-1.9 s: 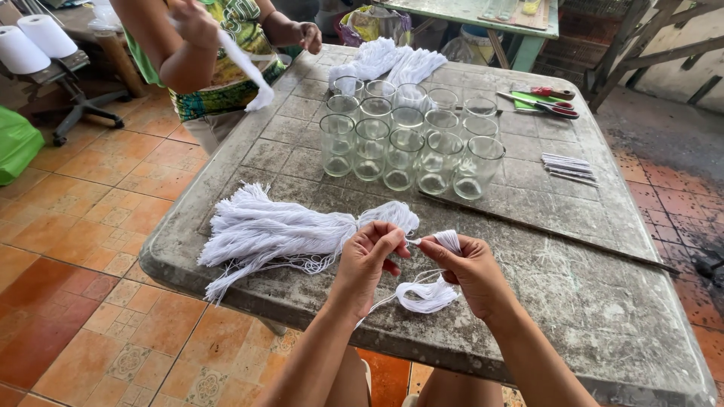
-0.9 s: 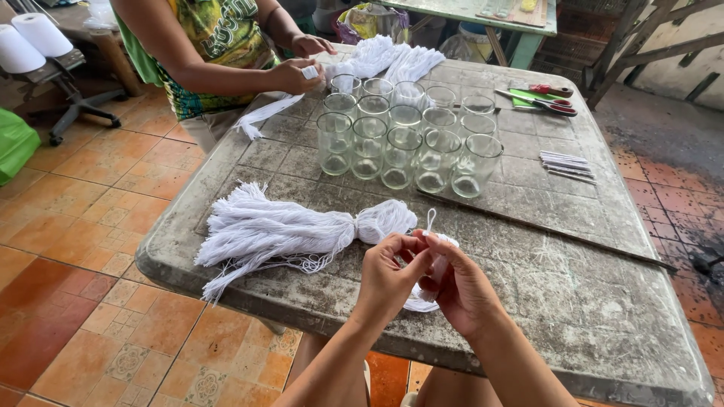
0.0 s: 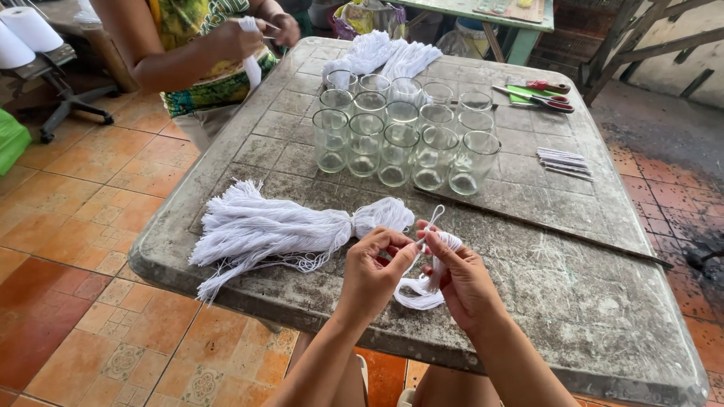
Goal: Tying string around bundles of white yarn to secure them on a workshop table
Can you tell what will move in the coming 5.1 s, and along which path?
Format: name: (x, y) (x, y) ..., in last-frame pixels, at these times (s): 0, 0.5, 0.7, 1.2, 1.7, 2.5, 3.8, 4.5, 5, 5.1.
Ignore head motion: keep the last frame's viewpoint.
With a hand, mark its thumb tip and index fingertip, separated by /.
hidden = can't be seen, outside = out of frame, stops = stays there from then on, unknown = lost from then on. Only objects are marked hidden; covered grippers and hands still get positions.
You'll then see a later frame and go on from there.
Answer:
small white yarn bundle: (432, 274) (440, 272) (441, 269) (432, 274) (434, 275) (438, 273) (427, 265) (500, 237) (484, 223) (474, 225)
white string: (423, 243) (415, 243) (419, 243) (423, 242) (416, 240) (375, 302) (390, 240) (464, 233) hidden hidden
left hand: (416, 247)/(416, 249) (397, 248)/(399, 252) (400, 252)/(402, 256) (420, 243)/(425, 236) (415, 237)/(410, 236) (419, 239)/(414, 239) (425, 228)/(423, 227) (414, 272)/(417, 284) (459, 223)/(453, 167) (496, 217)/(497, 159)
right hand: (428, 236)/(420, 229) (434, 237)/(428, 243) (445, 235)/(438, 236) (440, 239)/(430, 240) (429, 244)/(421, 241) (428, 232)/(419, 232) (446, 217)/(426, 230) (560, 156)/(558, 129) (527, 140)/(475, 146) (507, 151)/(467, 140)

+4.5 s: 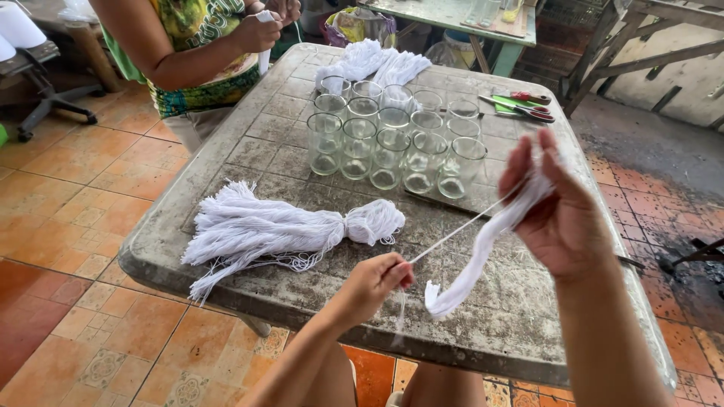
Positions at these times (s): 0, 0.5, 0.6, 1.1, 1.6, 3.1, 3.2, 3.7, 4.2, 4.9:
small white yarn bundle: (489, 235) (475, 220) (465, 223) (485, 203) (470, 230) (466, 265) (463, 264) stops
left hand: (407, 270)/(410, 282) (453, 219)/(445, 169) (486, 214)/(486, 162) (386, 254)/(380, 275) (366, 228)/(371, 223) (375, 242)/(381, 221) (375, 242)/(381, 220) (380, 236)/(382, 233) (381, 235)/(381, 226) (375, 230)/(373, 229)
right hand: (544, 159)/(542, 135) (515, 143)/(467, 148) (497, 153)/(460, 143) (621, 122)/(564, 121) (433, 193)/(429, 184) (396, 225)/(403, 230) (391, 227)/(398, 231) (389, 235)/(396, 231) (392, 229)/(395, 228) (382, 230)/(385, 226)

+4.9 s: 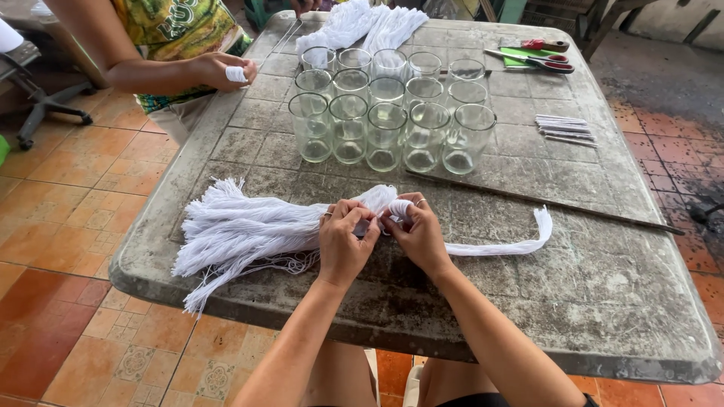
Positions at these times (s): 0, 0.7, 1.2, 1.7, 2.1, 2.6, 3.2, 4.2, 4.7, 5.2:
small white yarn bundle: (471, 249) (471, 248) (473, 249) (473, 246) (459, 257) (689, 232) (566, 210) (556, 216) (492, 264) (539, 274)
white string: hidden hidden hidden hidden (410, 224) (662, 215) (509, 219) (499, 230) (420, 242) (429, 266)
left hand: (374, 221)/(372, 220) (370, 219)/(369, 220) (368, 218)/(367, 221) (383, 215)/(383, 209) (376, 221)/(377, 220) (385, 223)/(379, 201) (475, 312)/(514, 252) (446, 271)/(458, 192) (385, 248)/(399, 221) (325, 257)/(331, 253)
right hand: (383, 218)/(386, 214) (382, 223)/(383, 213) (383, 225)/(385, 212) (389, 214)/(389, 215) (441, 223)/(437, 233) (698, 137)/outside (527, 160)/(541, 159) (505, 156)/(517, 155) (469, 228)/(476, 228) (545, 244)/(570, 232)

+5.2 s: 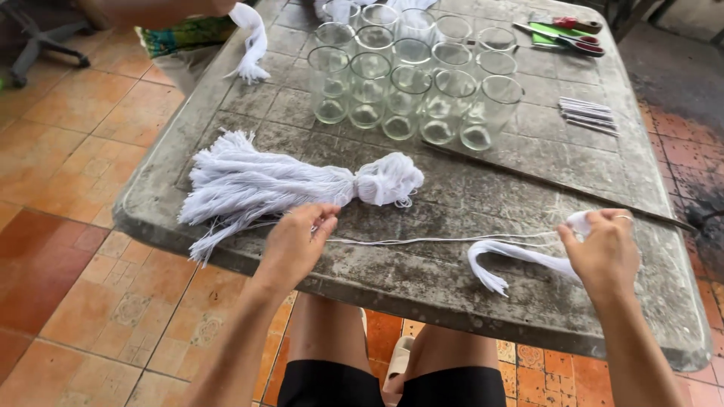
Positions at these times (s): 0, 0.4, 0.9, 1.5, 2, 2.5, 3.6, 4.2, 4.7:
small white yarn bundle: (543, 259) (467, 243) (451, 244) (450, 249) (449, 248) (455, 243) (492, 236) (467, 229) (471, 235)
white string: (436, 240) (380, 242) (372, 244) (359, 240) (355, 241) (357, 240) (463, 204) (444, 210) (390, 214)
left hand: (333, 220)/(338, 217) (324, 248)/(320, 241) (352, 240)/(344, 238) (342, 244)/(333, 246) (335, 242)/(328, 243) (328, 236)/(322, 238) (485, 213)/(496, 179) (469, 171)/(468, 163) (426, 205)/(432, 202)
right hand: (554, 230)/(581, 219) (392, 223)/(391, 218) (392, 212)/(382, 219) (370, 239)/(376, 240) (371, 241)/(373, 240) (377, 251)/(394, 257) (480, 195)/(484, 202) (469, 190)/(463, 180) (438, 192)/(432, 188)

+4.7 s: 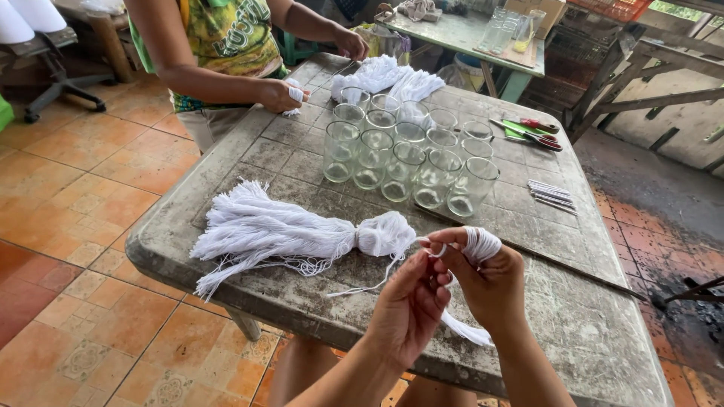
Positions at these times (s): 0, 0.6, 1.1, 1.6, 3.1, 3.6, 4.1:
small white yarn bundle: (466, 283) (442, 284) (439, 282) (432, 288) (430, 289) (421, 287) (421, 288)
white string: (398, 262) (392, 259) (424, 253) (419, 263) (404, 257) (399, 265) (399, 258)
left hand: (428, 256)/(432, 255) (420, 248)/(426, 235) (422, 253)/(423, 244) (419, 256)/(427, 253) (398, 236)/(394, 245) stops
right hand: (439, 245)/(435, 242) (435, 253)/(431, 250) (431, 247)/(433, 246) (431, 256)/(428, 253) (428, 258)/(414, 259) (406, 266)/(399, 262) (415, 262)/(409, 265)

